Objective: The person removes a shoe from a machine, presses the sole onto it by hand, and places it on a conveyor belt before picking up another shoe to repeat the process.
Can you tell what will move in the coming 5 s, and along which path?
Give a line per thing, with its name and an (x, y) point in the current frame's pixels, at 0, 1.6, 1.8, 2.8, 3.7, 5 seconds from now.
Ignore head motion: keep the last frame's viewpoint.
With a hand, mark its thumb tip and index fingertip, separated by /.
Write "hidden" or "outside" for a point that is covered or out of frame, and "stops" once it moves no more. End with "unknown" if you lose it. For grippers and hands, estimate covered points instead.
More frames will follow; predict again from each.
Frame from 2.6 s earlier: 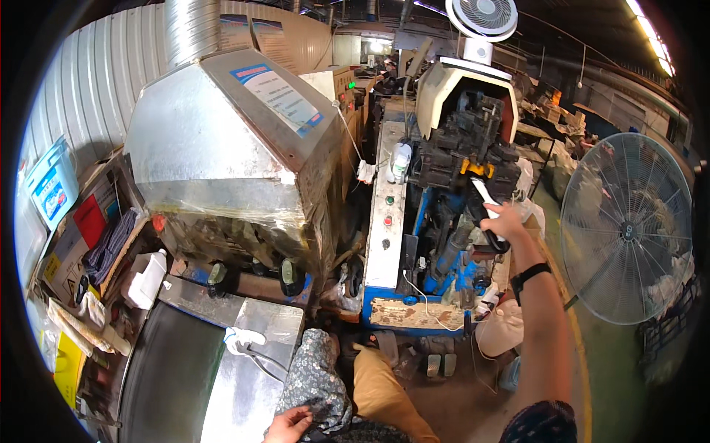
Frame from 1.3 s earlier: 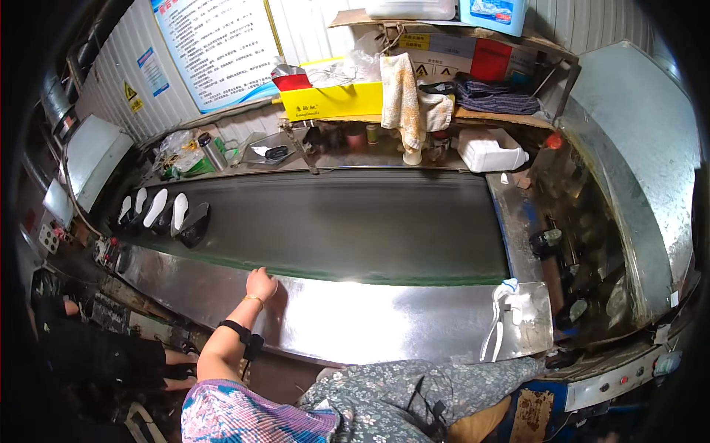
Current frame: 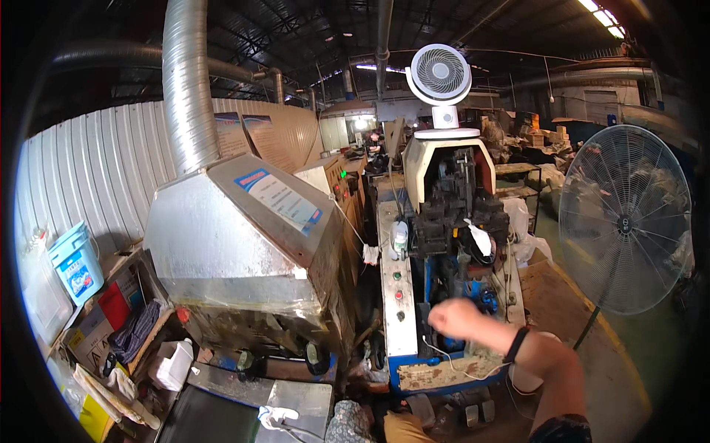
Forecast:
black shoe with white insole: (478, 240) (481, 253) (473, 266) (296, 395) (258, 365) (258, 365)
right hand: (436, 321)/(438, 321) (477, 278)/(489, 249) (478, 305)/(487, 273) (328, 395)/(325, 384) outside outside

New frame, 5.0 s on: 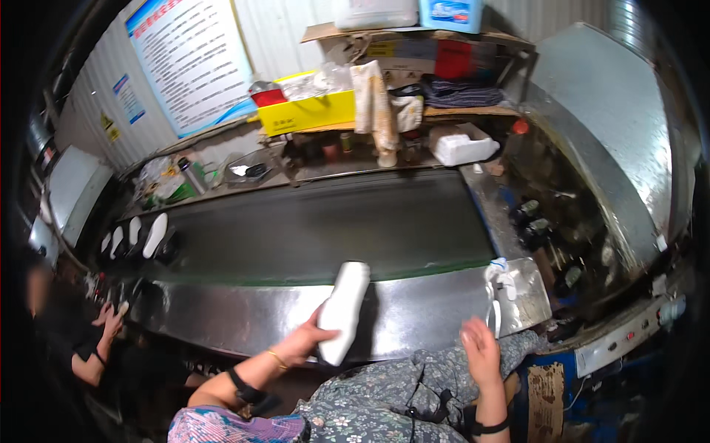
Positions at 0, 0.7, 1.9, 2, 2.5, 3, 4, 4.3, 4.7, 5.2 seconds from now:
black shoe with white insole: (344, 312) (498, 399) (488, 374) (487, 368) (484, 366) (476, 363) hidden hidden hidden hidden
left hand: (340, 336)/(332, 305) (506, 363)/(511, 359) (474, 339)/(476, 343) (476, 345)/(463, 341) (473, 339)/(477, 343) (502, 326)/(501, 340) (460, 384)/(464, 377) stops
right hand: (467, 339)/(476, 319) (499, 374)/(509, 362) (478, 368)/(489, 366) (474, 361)/(491, 358) (476, 366)/(486, 362) (510, 327)/(503, 323) unknown

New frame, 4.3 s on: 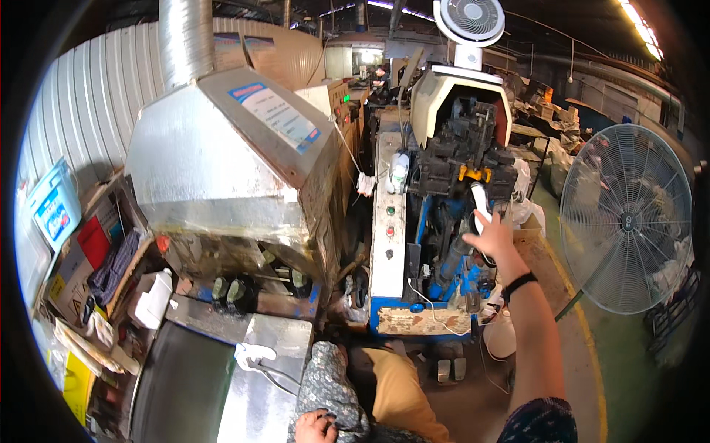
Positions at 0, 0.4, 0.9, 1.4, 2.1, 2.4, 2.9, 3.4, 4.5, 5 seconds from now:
black shoe with white insole: (480, 210) (483, 211) (478, 188) (481, 182) (481, 184) (481, 183) (479, 181) (480, 180) (434, 261) outside
left hand: (332, 426)/(328, 420) (332, 426)/(329, 421) (330, 424)/(328, 420) (330, 427)/(327, 422) (331, 426)/(328, 421) (331, 426)/(328, 422) (330, 426)/(328, 422) (331, 425)/(329, 421) (335, 408)/(338, 403) (324, 438)/(322, 427)
right hand: (468, 239)/(479, 211) (470, 243)/(478, 215) (464, 216)/(473, 192) (467, 207)/(476, 183) (468, 206)/(477, 181) (468, 205)/(477, 181) (469, 196)/(484, 171) (469, 197)/(484, 177) (440, 306)/(461, 270) (338, 440)/(315, 422)

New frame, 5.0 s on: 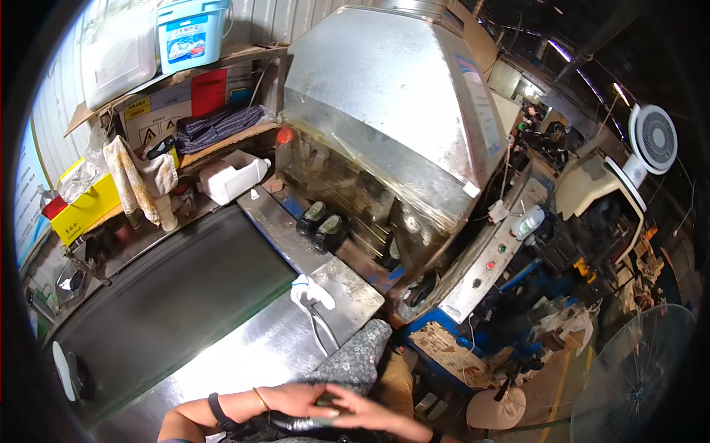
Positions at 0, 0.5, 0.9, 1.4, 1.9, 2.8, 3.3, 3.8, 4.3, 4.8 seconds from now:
black shoe with white insole: (302, 416) (356, 281) (346, 233) (330, 231) stops
black shoe with white insole: hidden hidden hidden (123, 439) hidden (352, 409) (362, 403) (361, 398) (358, 380) (358, 376)
left hand: (331, 409)/(329, 395) (268, 339)/(269, 327) (273, 338)/(275, 325) (269, 343)/(269, 331) unknown
right hand: (340, 417)/(330, 389) (375, 299)/(376, 284) (335, 231)/(361, 225) (330, 350)/(327, 348) (313, 377)/(309, 376) (352, 384)/(356, 366) (378, 376)/(374, 361) (370, 371)/(369, 356) (377, 381)/(380, 380) (368, 371)/(379, 367)

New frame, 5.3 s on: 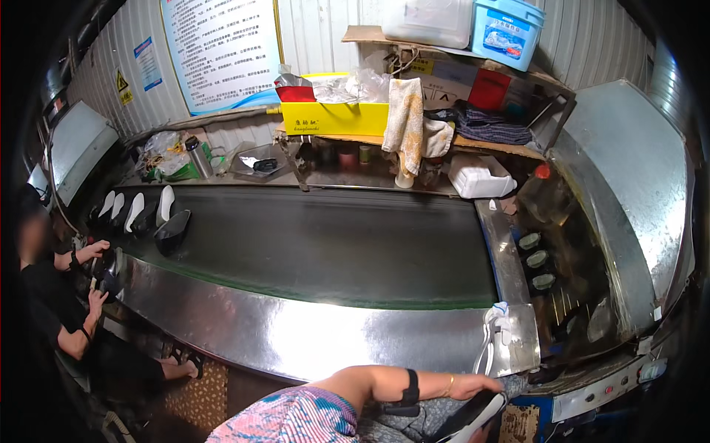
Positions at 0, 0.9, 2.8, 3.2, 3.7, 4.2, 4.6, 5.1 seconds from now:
black shoe with white insole: (475, 418) (453, 405) hidden hidden hidden hidden hidden hidden
left hand: (493, 399)/(500, 400) (493, 361)/(492, 383) (442, 413)/(439, 410) (439, 405)/(435, 403) (427, 385)/(428, 388) (345, 338)/(341, 316) (354, 335)/(347, 310) (355, 333)/(348, 308)
right hand: (482, 421)/(490, 416) (506, 398)/(488, 397) unknown

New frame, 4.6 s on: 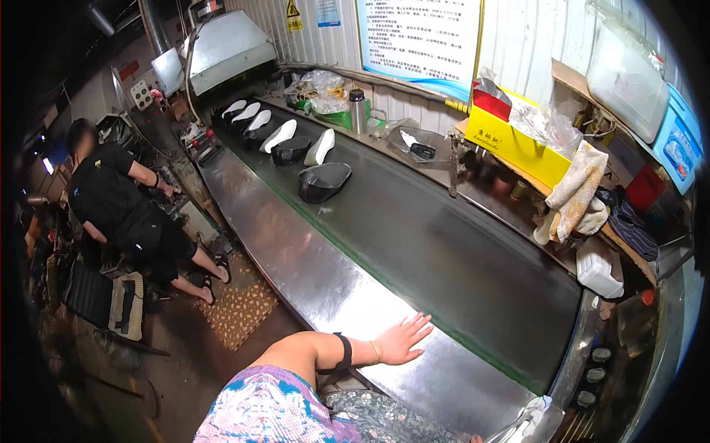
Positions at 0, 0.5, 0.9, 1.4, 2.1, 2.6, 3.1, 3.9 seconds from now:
left hand: (422, 350)/(430, 326) (424, 349)/(432, 324) (423, 350)/(431, 326) (423, 351)/(432, 326) (423, 350)/(431, 325) (412, 346)/(419, 330) (439, 398)/(457, 387) outside

